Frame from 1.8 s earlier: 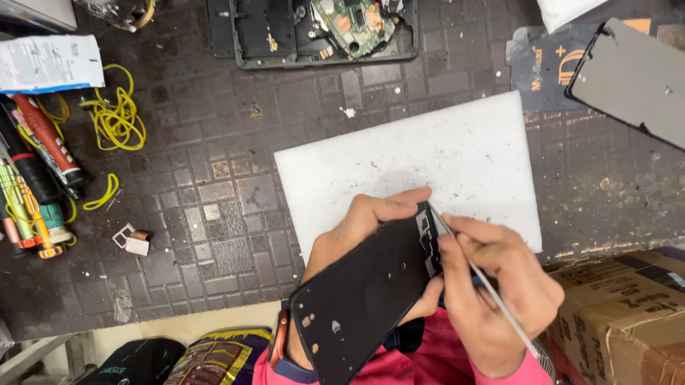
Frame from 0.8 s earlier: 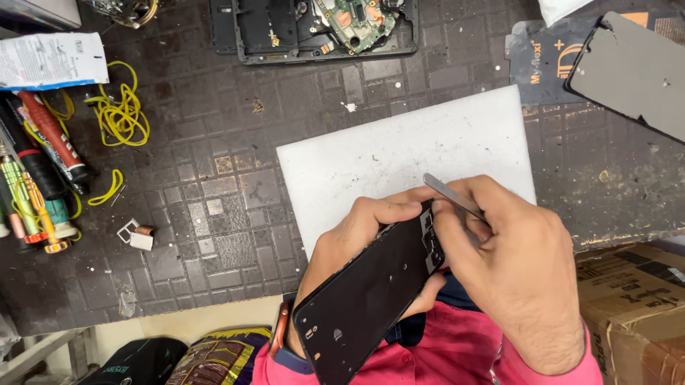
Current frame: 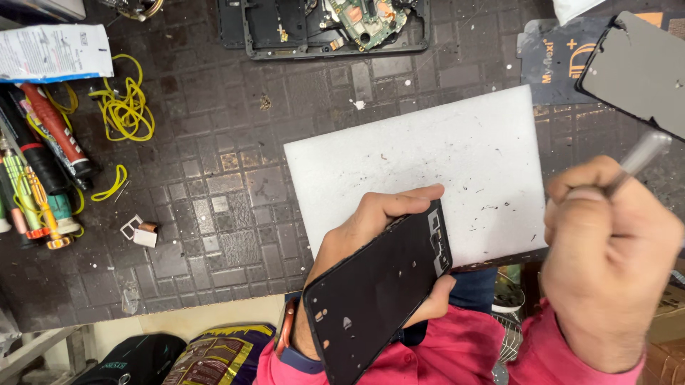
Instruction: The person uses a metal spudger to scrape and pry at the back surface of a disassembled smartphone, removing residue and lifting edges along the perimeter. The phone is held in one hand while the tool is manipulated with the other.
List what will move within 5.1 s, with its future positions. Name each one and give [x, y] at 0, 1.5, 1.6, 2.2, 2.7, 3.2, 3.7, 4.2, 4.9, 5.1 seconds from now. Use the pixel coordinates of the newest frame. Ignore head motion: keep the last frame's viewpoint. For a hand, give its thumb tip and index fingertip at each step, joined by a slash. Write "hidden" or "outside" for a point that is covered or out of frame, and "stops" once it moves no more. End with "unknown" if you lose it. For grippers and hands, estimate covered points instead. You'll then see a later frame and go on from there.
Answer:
black smartphone frame: [378, 289] [388, 298] [387, 297] [384, 297] [387, 189] [394, 182] stops
metal tweezers-like pry tool: [619, 182] [462, 200] [469, 197] [503, 189] [612, 169] [574, 248] [575, 260] [572, 262] [477, 299] [495, 316]
left hand: [449, 283]/[413, 209] [462, 293]/[418, 218] [462, 292]/[418, 216] [463, 286]/[412, 210] [428, 228]/[420, 210] [428, 213]/[399, 170] [429, 211]/[396, 168] stops
right hand: [573, 189]/[546, 207] [447, 209]/[461, 195] [456, 210]/[465, 194] [487, 205]/[476, 211] [593, 190]/[556, 200] [522, 253]/[537, 237] [516, 248]/[539, 238] [511, 251]/[537, 242] [457, 281]/[479, 291] [468, 282]/[498, 291]

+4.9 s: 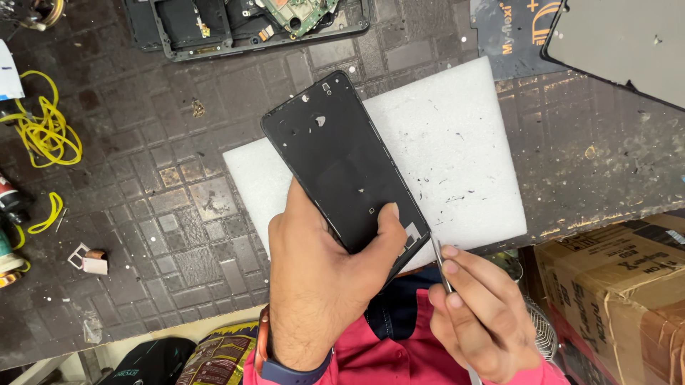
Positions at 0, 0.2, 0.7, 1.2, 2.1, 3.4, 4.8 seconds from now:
black smartphone frame: [346, 178] [347, 177] [346, 175] [350, 181] [355, 186] [380, 230] [405, 237]
metal tweezers-like pry tool: [453, 297] [471, 316] [453, 310] [487, 319] [604, 153] [585, 156] [522, 346]
left hand: [391, 208]/[353, 164] [391, 206]/[353, 163] [393, 206]/[353, 165] [393, 206]/[354, 168] [389, 210]/[307, 148] [388, 188]/[347, 120] [451, 131]/[402, 105]
right hand: [433, 277]/[453, 290] [441, 280]/[472, 289] [425, 279]/[450, 294] [441, 267]/[469, 279] [537, 164]/[528, 150] [524, 181]/[510, 173] [422, 293]/[471, 232]

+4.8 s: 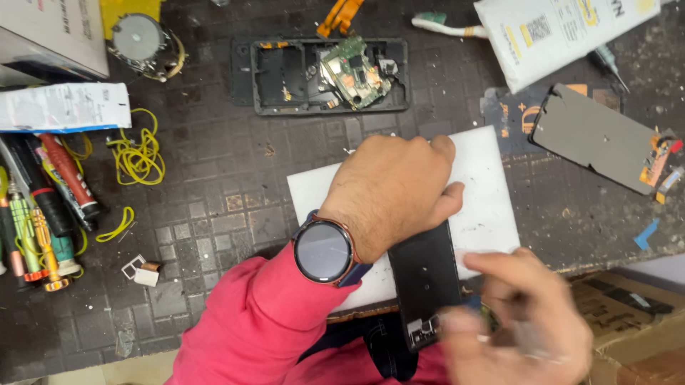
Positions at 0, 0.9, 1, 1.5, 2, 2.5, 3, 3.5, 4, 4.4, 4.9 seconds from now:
metal tweezers-like pry tool: [519, 334] [439, 310] [555, 277] [525, 204] [489, 213] [565, 275] [524, 335] [520, 338] [490, 343] [495, 339] [511, 331]
left hand: [458, 186]/[422, 167] [463, 191]/[423, 173] [464, 194]/[422, 175] [462, 199]/[421, 176] [443, 177]/[402, 164] [425, 214]/[399, 183] [426, 214]/[397, 181] [427, 215]/[399, 180] [426, 212]/[395, 184] [431, 213]/[400, 185] [425, 214]/[400, 184]
right hand: [444, 298]/[477, 253] [403, 279]/[433, 233] [513, 261]/[523, 241] [484, 207]/[503, 195] [463, 219]/[482, 206] [529, 260]/[527, 249] [481, 300]/[494, 295] [481, 302]/[496, 299] [462, 295]/[478, 297] [465, 292]/[481, 294] [470, 289]/[486, 287]

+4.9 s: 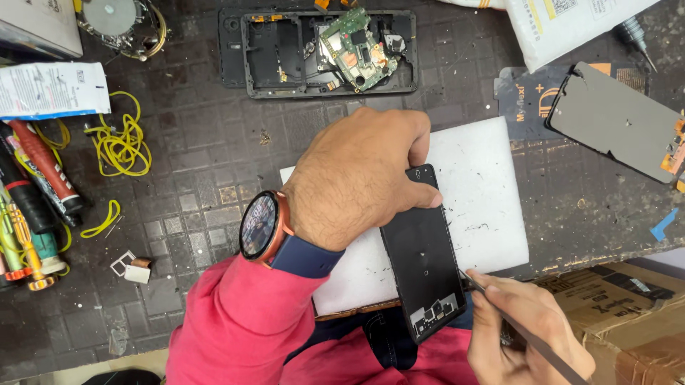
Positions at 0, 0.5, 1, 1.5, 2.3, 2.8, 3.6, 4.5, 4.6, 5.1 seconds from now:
black smartphone frame: [420, 253] [420, 255] [416, 254] [418, 254] [419, 256] [421, 258] [420, 259] [422, 258] [423, 258] [414, 238]
metal tweezers-like pry tool: [524, 332] [531, 328] [515, 292] [499, 258] [457, 220] [522, 254] [462, 234] [631, 304] [606, 311] [572, 348]
left hand: [434, 202]/[407, 169] [436, 203]/[408, 167] [435, 204]/[402, 169] [436, 205]/[406, 171] [432, 207]/[405, 168] [439, 208]/[407, 171] [433, 207]/[406, 173] [438, 203]/[410, 169] [435, 205]/[407, 169] [432, 168]/[409, 134]
right hand: [480, 284]/[499, 284] [476, 278]/[494, 277] [466, 245]/[479, 245] [472, 259]/[484, 249] [460, 238]/[466, 232] [488, 257]/[488, 249] [458, 258]/[472, 249] [581, 316]/[565, 307] [563, 308]/[554, 295] [512, 310]/[537, 306]

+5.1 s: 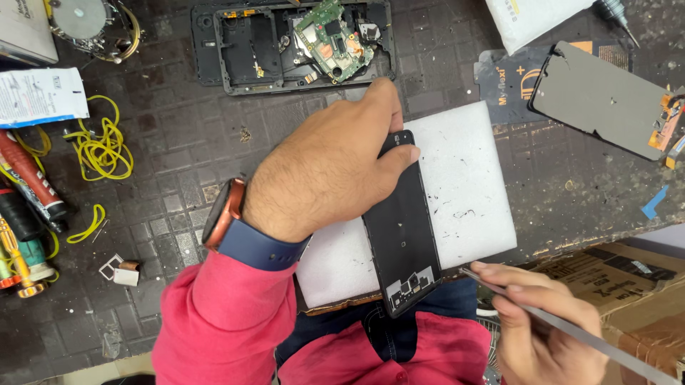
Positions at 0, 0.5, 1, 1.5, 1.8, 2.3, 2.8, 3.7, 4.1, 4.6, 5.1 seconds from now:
metal tweezers-like pry tool: [562, 325] [546, 327] [491, 343] [483, 339] [482, 338] [484, 336] [482, 334] [503, 304] [460, 288] [444, 266] [502, 278]
left hand: [413, 152]/[388, 118] [408, 151]/[378, 123] [406, 153]/[374, 120] [407, 152]/[376, 119] [410, 153]/[379, 120] [410, 151]/[380, 118] [409, 150]/[381, 120] [410, 149]/[383, 119] [409, 150]/[379, 121] [409, 150]/[378, 116] [412, 150]/[381, 116]
right hand: [501, 291]/[526, 286] [483, 295]/[502, 287] [458, 297]/[474, 302] [453, 280]/[475, 298] [455, 293]/[476, 304] [451, 274]/[471, 289] [447, 274]/[469, 292] [487, 279]/[493, 274] [444, 269]/[456, 261] [454, 269]/[463, 264] [486, 270]/[482, 273]

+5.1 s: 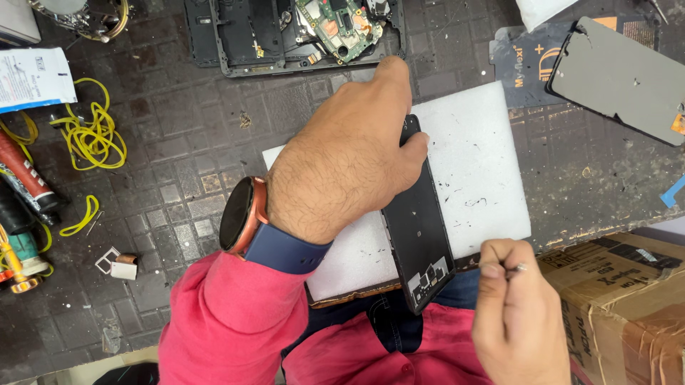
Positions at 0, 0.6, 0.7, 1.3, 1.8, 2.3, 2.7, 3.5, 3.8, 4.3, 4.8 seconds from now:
black smartphone frame: [412, 214] [399, 214] [398, 212] [404, 209] [404, 215] [408, 214] [410, 216] [407, 213] stops
metal tweezers-like pry tool: [512, 273] [496, 218] [489, 233] [525, 240] [636, 238] [630, 241] [621, 240] [531, 299] [527, 301] [524, 307] [522, 311]
white foam sheet: [401, 192] [401, 200] [400, 200] [397, 220] [404, 220] stops
left hand: [421, 140]/[388, 103] [429, 139]/[401, 109] [427, 138]/[400, 114] [423, 137]/[392, 105] [422, 157]/[391, 116] [431, 153]/[392, 113] [433, 156]/[393, 115] [433, 155]/[393, 112] [433, 152]/[394, 110] stops
right hand: [495, 264]/[491, 268] [485, 234]/[517, 193] [477, 236]/[510, 194] [480, 243]/[510, 223] [590, 252]/[594, 233] [568, 242]/[579, 234] [562, 229]/[570, 225] [490, 261]/[512, 260] [487, 264]/[507, 265] [492, 275]/[515, 281] [488, 278]/[513, 284]

